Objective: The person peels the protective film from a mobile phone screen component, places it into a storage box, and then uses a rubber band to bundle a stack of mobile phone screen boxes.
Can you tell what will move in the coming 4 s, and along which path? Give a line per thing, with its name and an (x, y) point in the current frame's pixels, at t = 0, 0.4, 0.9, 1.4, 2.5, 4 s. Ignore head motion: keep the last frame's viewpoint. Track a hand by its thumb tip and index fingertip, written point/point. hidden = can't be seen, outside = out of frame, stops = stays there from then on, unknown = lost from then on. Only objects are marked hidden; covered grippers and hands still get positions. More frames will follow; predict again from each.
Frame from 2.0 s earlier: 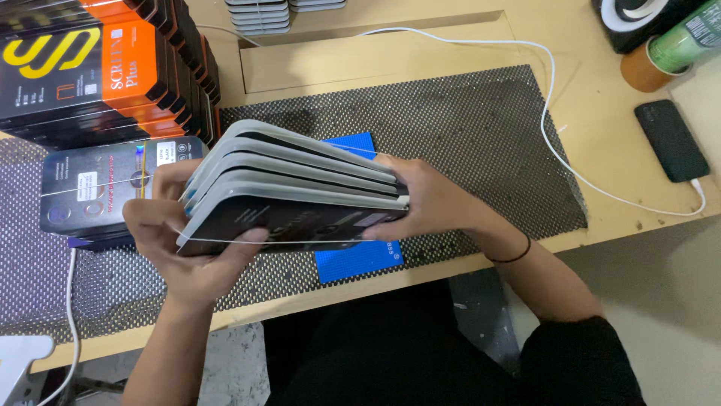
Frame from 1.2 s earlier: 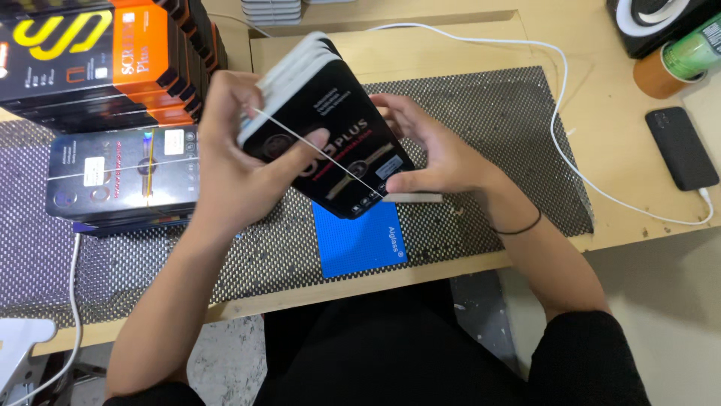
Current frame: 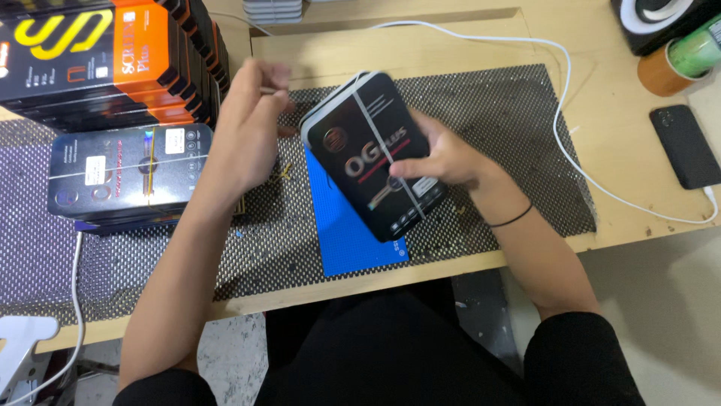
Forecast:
stack of black OG Plus screen boxes: (372, 156) (397, 135) (361, 181) (353, 186) (351, 187) (353, 261)
white rubber band: (386, 155) (423, 132) (393, 166) (382, 177) (381, 178) (373, 245)
left hand: (282, 99)/(290, 80) (278, 178)/(278, 175) (333, 164)/(332, 162) (326, 163)/(323, 162) (294, 125)/(295, 140) (346, 187)/(379, 160)
right hand: (388, 178)/(375, 123) (414, 152)/(401, 118) (386, 193)/(368, 148) (372, 205)/(358, 169) (372, 208)/(363, 166) (387, 257)/(349, 185)

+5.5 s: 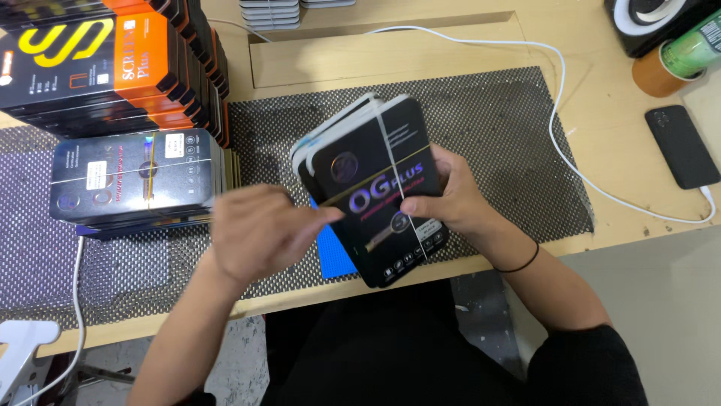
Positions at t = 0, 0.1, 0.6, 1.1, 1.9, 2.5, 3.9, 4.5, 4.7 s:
stack of black OG Plus screen boxes: (372, 189) (375, 178) (364, 127) (347, 136) (347, 138) (346, 140) (344, 142) stops
white rubber band: (398, 180) (402, 172) (390, 125) (371, 138) (374, 140) (374, 143) (393, 153) (357, 151) (322, 158)
yellow rubber band: (377, 176) (387, 181) (368, 166) (355, 169) (354, 175) (353, 178) stops
left hand: (328, 217)/(313, 229) (347, 229)/(332, 229) (357, 178)/(302, 108) (335, 157)/(310, 105) (324, 170)/(296, 104) (318, 164)/(295, 107) (319, 159)/(329, 119) (321, 161)/(333, 118) (321, 160)/(327, 119)
right hand: (399, 208)/(393, 155) (400, 198)/(402, 144) (377, 180)/(420, 97) (394, 166)/(404, 123) (418, 143)/(410, 123) (395, 107)/(383, 106) (356, 97)/(367, 104) (327, 94)/(332, 96) (275, 102)/(283, 107)

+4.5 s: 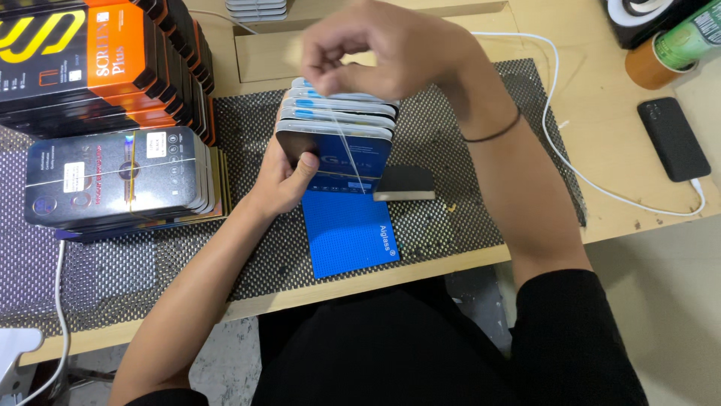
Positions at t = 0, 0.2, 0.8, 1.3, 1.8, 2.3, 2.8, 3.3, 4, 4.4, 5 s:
stack of black OG Plus screen boxes: (337, 138) (338, 141) (342, 136) (325, 124) (286, 104) (291, 101) (294, 95) (341, 126) (341, 168) (342, 174) (342, 174)
white rubber band: (347, 147) (311, 154) (325, 141) (322, 138) (291, 120) (292, 124) (300, 117) (339, 131) (341, 168) (339, 174) (339, 174)
yellow rubber band: (341, 176) (342, 177) (358, 175) (342, 153) (324, 125) (324, 122) (339, 134) (358, 165) (345, 178) stops
left hand: (310, 157)/(323, 111) (310, 156)/(316, 113) (343, 163)/(301, 94) (330, 144)/(271, 92) (260, 85)/(244, 72) (259, 88)/(249, 72) (315, 116)/(228, 69) (343, 163)/(283, 97) (315, 129)/(300, 141) (319, 137)/(298, 167) (259, 93)/(307, 105)
right hand: (315, 87)/(320, 89) (260, 96)/(268, 101) (325, 84)/(328, 91) (382, 39)/(376, 42) (388, 162)/(390, 163) (394, 170)/(402, 174) (398, 162)/(392, 144) (361, 167)/(347, 131) (357, 194)/(362, 184) (350, 189)/(373, 187) (371, 95)/(359, 98)

